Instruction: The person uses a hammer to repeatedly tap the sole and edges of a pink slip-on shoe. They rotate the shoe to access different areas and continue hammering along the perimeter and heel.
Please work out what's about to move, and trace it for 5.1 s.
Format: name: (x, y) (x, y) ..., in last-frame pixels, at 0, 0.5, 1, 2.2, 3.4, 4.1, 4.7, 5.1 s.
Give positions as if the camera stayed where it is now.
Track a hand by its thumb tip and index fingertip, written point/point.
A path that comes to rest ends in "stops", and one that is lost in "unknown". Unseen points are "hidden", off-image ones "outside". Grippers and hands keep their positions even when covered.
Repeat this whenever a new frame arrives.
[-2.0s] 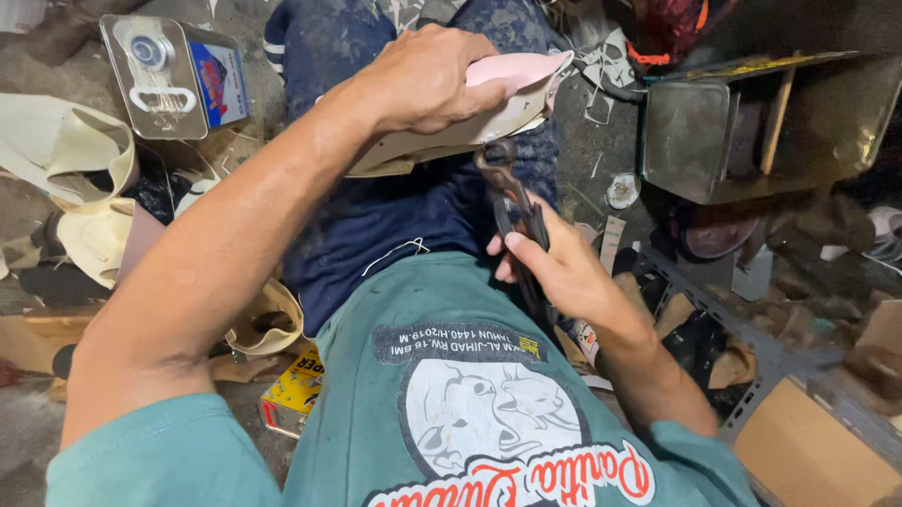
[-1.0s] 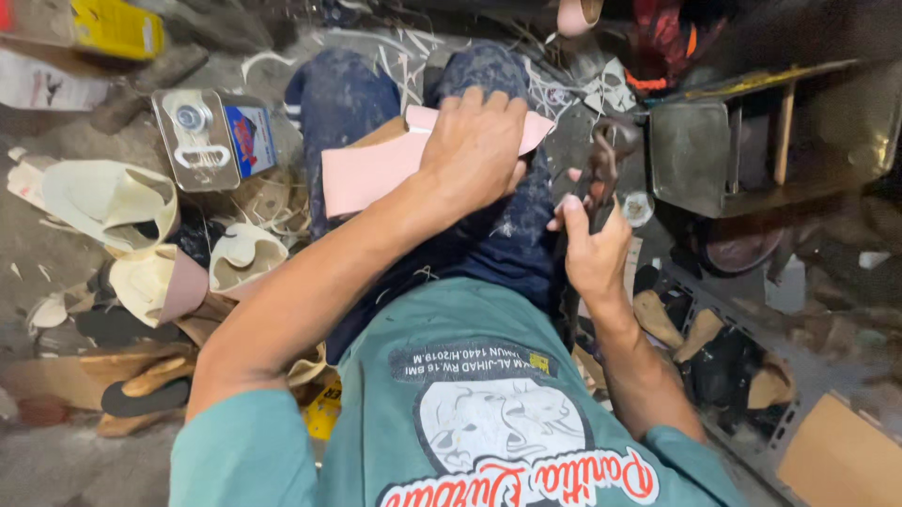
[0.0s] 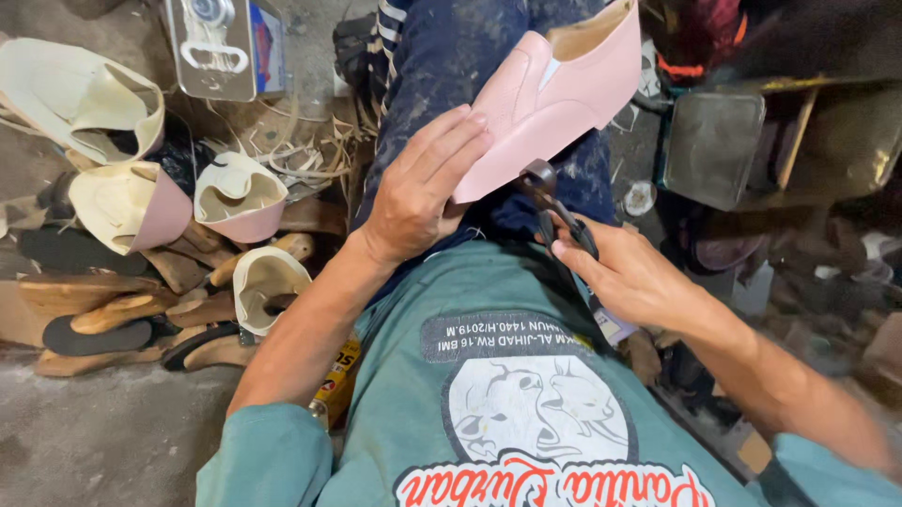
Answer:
pink slip-on shoe: (547, 101) (540, 108) (539, 31) (543, 71) (538, 22) (534, 107) (541, 51) (548, 71)
metal pincers with dark handles: (557, 214) (554, 220) (557, 148) (557, 185) (559, 126) (577, 232) (547, 180) (550, 196)
left hand: (484, 180)/(493, 144) (476, 183)/(497, 148) (495, 107)/(484, 57) (490, 144)/(483, 100) (493, 99)/(479, 48) (453, 110)/(451, 103) (489, 125)/(474, 81) (499, 152)/(497, 117)
right hand: (565, 252)/(549, 230) (560, 259)/(545, 249) (562, 188)/(557, 206) (558, 221)/(541, 200) (563, 173)/(558, 202) (589, 266)/(571, 269) (553, 222)/(543, 193) (565, 235)/(547, 212)

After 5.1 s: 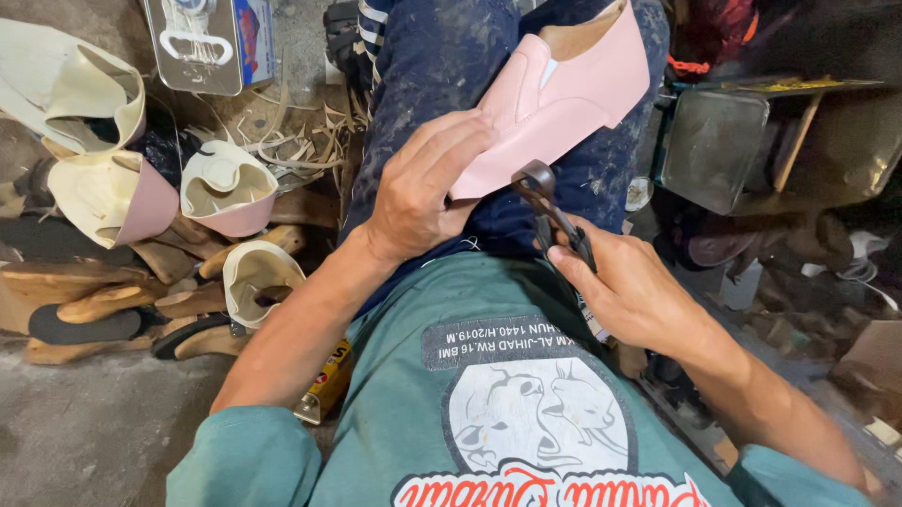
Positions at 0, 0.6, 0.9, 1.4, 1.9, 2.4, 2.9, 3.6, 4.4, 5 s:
pink slip-on shoe: (555, 99) (544, 48) (555, 53) (541, 85) (535, 91) (544, 88) (536, 82) (540, 106) (561, 110) (554, 93)
metal pincers with dark handles: (551, 217) (548, 153) (562, 160) (541, 161) (541, 162) (539, 162) (534, 166) (528, 200) (545, 159) (523, 142)
left hand: (501, 178)/(500, 145) (486, 113)/(479, 65) (495, 130)/(491, 80) (477, 142)/(478, 95) (475, 137)/(466, 87) (472, 143)/(478, 96) (470, 137)/(470, 91) (479, 197)/(469, 111) (498, 140)/(492, 102) (486, 143)/(492, 92)
right hand: (564, 258)/(547, 232) (554, 194)/(555, 213) (569, 205)/(575, 234) (549, 201)/(544, 213) (553, 206)/(560, 226) (556, 207)/(563, 227) (542, 197)/(532, 190) (534, 215)/(544, 218) (557, 203)/(575, 174) (549, 191)/(555, 155)

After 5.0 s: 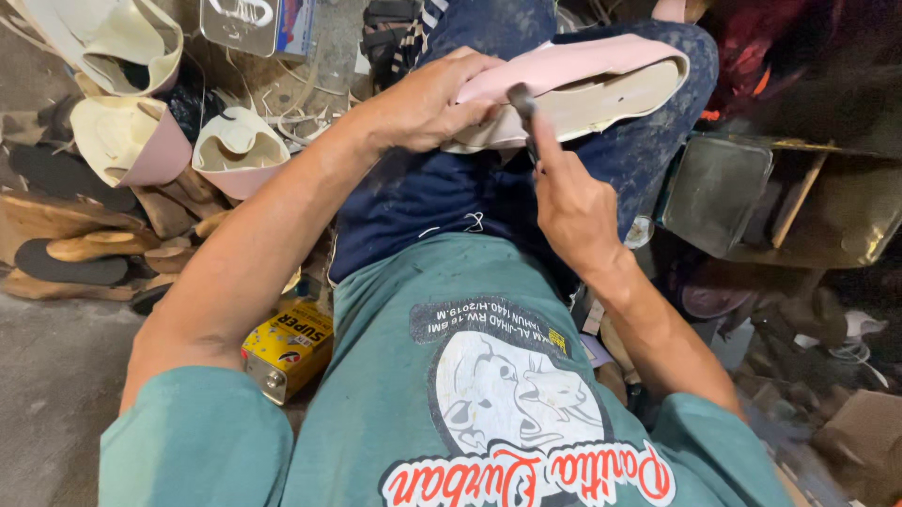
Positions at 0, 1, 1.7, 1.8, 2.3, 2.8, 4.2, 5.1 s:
pink slip-on shoe: (567, 90) (537, 39) (537, 85) (537, 88) (562, 36) (516, 81) (534, 96) (570, 84)
metal pincers with dark handles: (531, 130) (635, 235) (637, 177) (636, 178) (632, 168) (638, 175) (640, 174) (650, 163)
left hand: (496, 126)/(510, 85) (497, 92)/(543, 53) (514, 121)/(541, 96) (513, 126)/(540, 97) (516, 23)/outside (445, 43)/(532, 44) (468, 36)/(570, 52) (614, 49)/outside
right hand: (550, 183)/(559, 143) (580, 239)/(588, 238) (618, 181)/(602, 186) (618, 182)/(602, 187) (615, 179)/(598, 185) (619, 178)/(603, 183) (620, 178)/(602, 182) (634, 196)/(614, 205)

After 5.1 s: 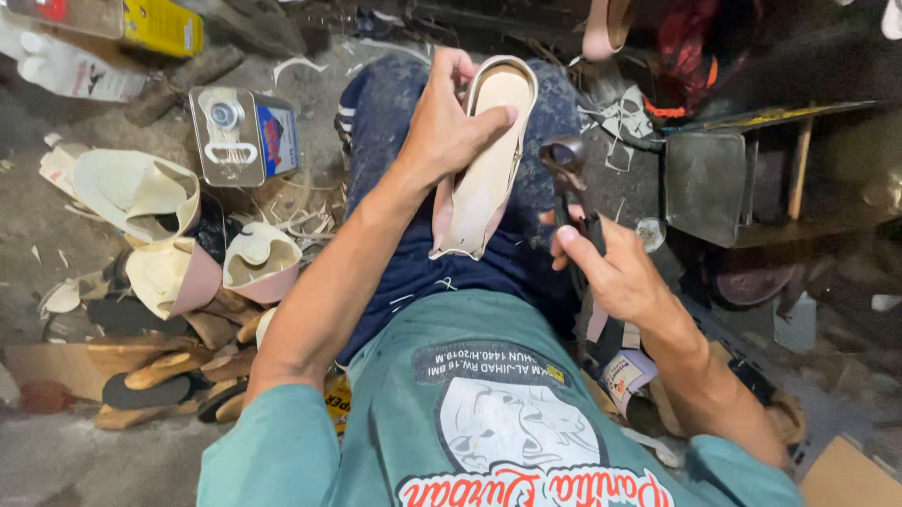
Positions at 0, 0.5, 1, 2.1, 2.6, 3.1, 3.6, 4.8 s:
pink slip-on shoe: (483, 161) (521, 194) (538, 224) (441, 128) (442, 167) (446, 169) (433, 173) (453, 175)
metal pincers with dark handles: (575, 206) (597, 309) (627, 341) (583, 238) (573, 210) (573, 210) (566, 217) (568, 208)
left hand: (509, 124)/(470, 87) (550, 244)/(501, 134) (514, 275)/(562, 198) (329, 83)/(421, 35) (391, 137)/(451, 96) (402, 134)/(454, 108) (407, 210)/(447, 150) (416, 212)/(479, 154)
right hand: (568, 238)/(558, 248) (606, 351)/(566, 316) (630, 382)/(619, 395) (577, 246)/(564, 230) (568, 226)/(557, 219) (565, 228)/(554, 220) (564, 226)/(551, 216) (562, 223)/(550, 214)

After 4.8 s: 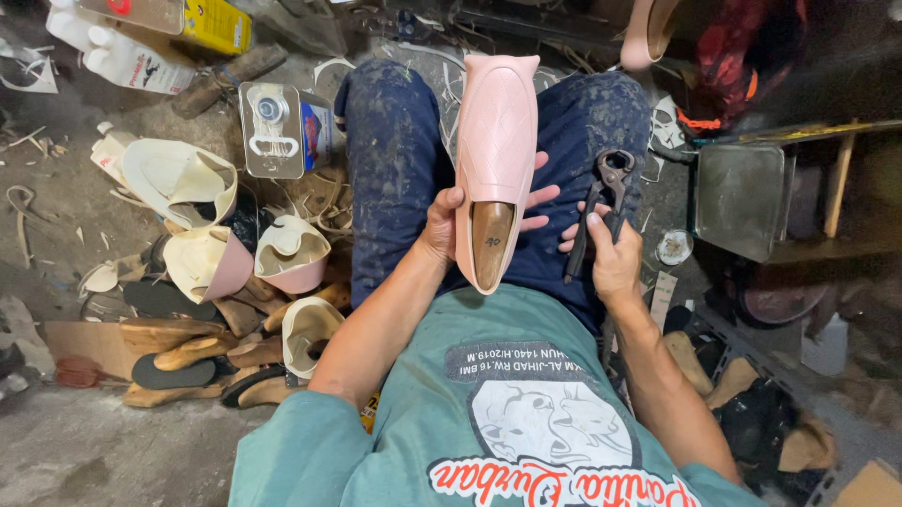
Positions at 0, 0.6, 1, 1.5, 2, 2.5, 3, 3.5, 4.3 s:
pink slip-on shoe: (495, 169) (514, 135) (548, 131) (520, 140) (513, 136) (515, 139) (504, 136) (504, 168) (512, 177)
metal pincers with dark handles: (600, 208) (605, 231) (564, 281) (564, 281) (564, 281) (564, 281) (558, 280) (612, 248) (621, 240)
left hand: (458, 203)/(520, 149) (514, 172)/(513, 106) (543, 140)/(541, 105) (541, 157)/(556, 105) (549, 149)/(558, 119) (544, 152)/(539, 133) (536, 144)/(538, 126) (537, 209)/(556, 147) (546, 193)/(562, 153)
right hand: (596, 223)/(583, 213) (597, 263)/(596, 243) (608, 178)/(627, 127) (574, 113)/(575, 105) (573, 95)/(579, 95) (550, 83)/(558, 86) (578, 299)/(586, 281) (603, 274)/(588, 266) (619, 275)/(627, 288)

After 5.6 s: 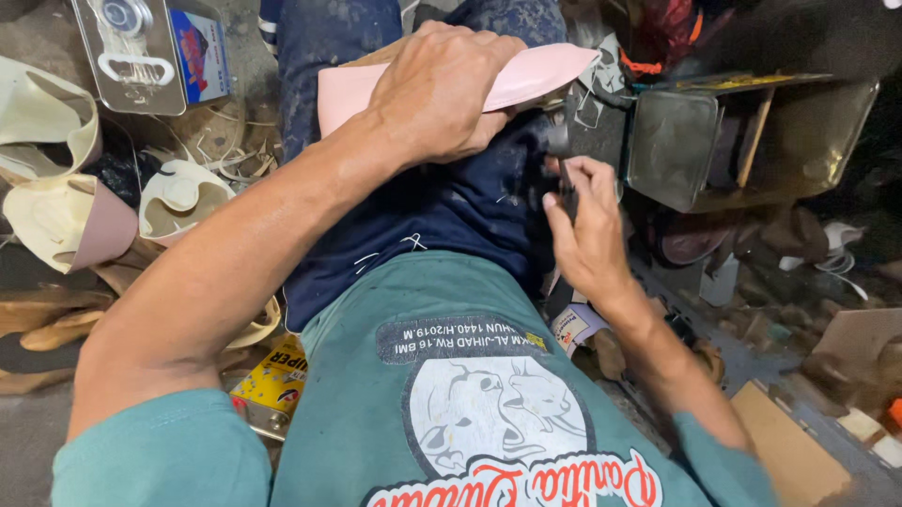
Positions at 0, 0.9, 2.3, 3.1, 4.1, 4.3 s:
pink slip-on shoe: (454, 87) (456, 104) (473, 71) (474, 61) (450, 106) (445, 107)
metal pincers with dark handles: (562, 166) (553, 176) (586, 111) (571, 103) (539, 174) (535, 168)
left hand: (506, 123)/(520, 73) (498, 146)/(521, 85) (511, 107)/(514, 45) (523, 93)/(532, 30) (529, 137)/(519, 74) (519, 123)/(515, 78)
right hand: (559, 200)/(559, 168) (553, 218)/(558, 169) (581, 172)/(586, 198) (564, 156)/(561, 176) (536, 192)/(539, 188) (534, 192)/(537, 190)

